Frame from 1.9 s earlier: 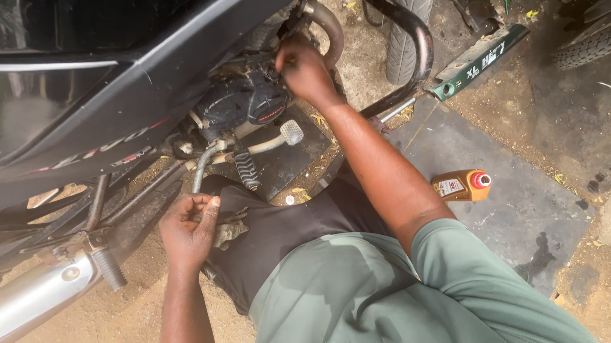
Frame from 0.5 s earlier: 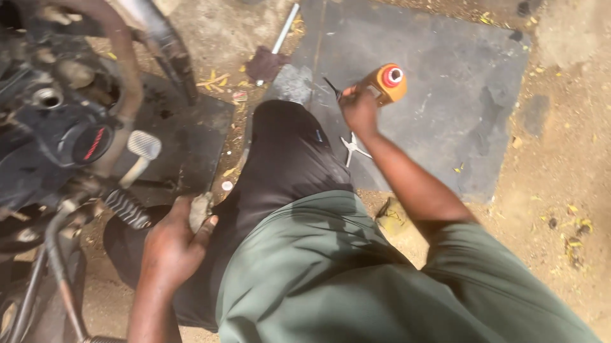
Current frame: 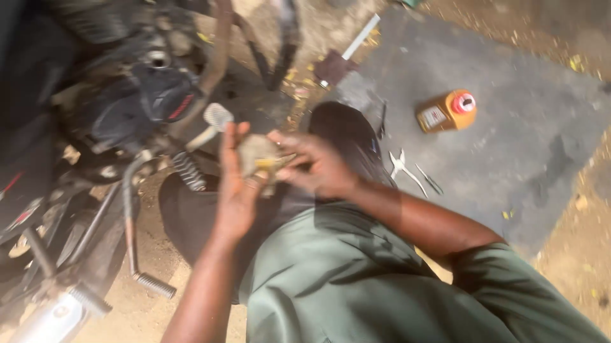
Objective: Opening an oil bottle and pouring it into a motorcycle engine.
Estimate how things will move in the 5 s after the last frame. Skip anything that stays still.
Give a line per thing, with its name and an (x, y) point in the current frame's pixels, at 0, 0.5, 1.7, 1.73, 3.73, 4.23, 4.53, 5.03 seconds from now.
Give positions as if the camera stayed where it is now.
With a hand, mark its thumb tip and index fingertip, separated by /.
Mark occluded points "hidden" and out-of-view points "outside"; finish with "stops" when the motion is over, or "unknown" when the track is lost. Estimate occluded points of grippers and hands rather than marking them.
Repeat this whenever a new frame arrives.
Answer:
gold oil bottle with red neck: (446, 111) (446, 111) (446, 111) (446, 111) (456, 113) (449, 134) (348, 159) (181, 136)
dirty grey-beige rag: (260, 158) (149, 66) (215, 124) (216, 125) (429, 187) stops
left hand: (260, 170)/(224, 125) (141, 229)/(115, 218) (165, 236)/(145, 227) (166, 237)/(145, 228) (235, 213)/(222, 206) (397, 173)/(388, 122) (347, 190)/(338, 123) (211, 136)/(201, 82)
right hand: (287, 162)/(283, 138) (165, 79)/(148, 63) (186, 84)/(185, 77) (189, 94)/(192, 86) (442, 123)/(458, 109) (435, 152)/(448, 124) (371, 172)/(375, 138) (251, 146)/(249, 103)

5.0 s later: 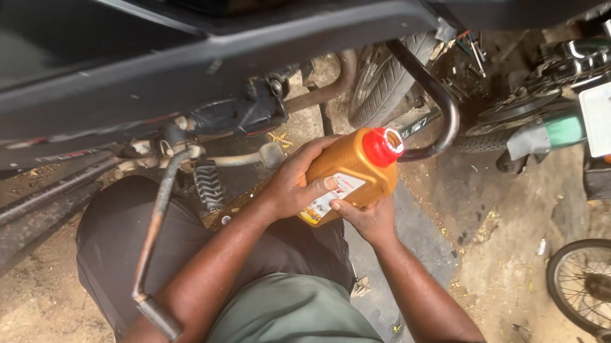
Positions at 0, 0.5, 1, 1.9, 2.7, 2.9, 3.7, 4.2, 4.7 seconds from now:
gold oil bottle with red neck: (349, 175) (304, 141) (297, 139) (300, 141) (300, 145) stops
left hand: (338, 183)/(341, 138) (313, 144)/(311, 110) (306, 136)/(301, 109) (306, 143)/(300, 120) (305, 145)/(300, 125) (305, 146)/(301, 126) (309, 149)/(304, 129) (308, 149)/(301, 127) (307, 149)/(299, 125)
right hand: (334, 202)/(348, 169) (312, 168)/(333, 137) (309, 156)/(333, 128) (311, 150)/(336, 122) (313, 148)/(338, 117) (312, 147)/(336, 115) (312, 147)/(337, 114) (312, 146)/(336, 111) (313, 148)/(336, 109)

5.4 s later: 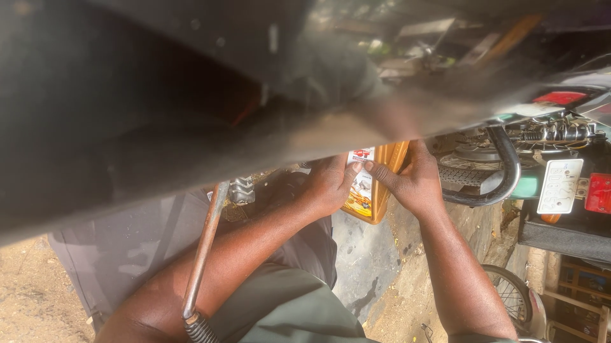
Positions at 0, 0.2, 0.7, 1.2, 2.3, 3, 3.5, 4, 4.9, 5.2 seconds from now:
left hand: (357, 164)/(355, 146) (356, 165)/(353, 142) (357, 167)/(355, 140) (359, 167)/(353, 133) (359, 170)/(356, 140) (360, 171)/(350, 128) (361, 172)/(346, 125) (359, 172)/(341, 124) stops

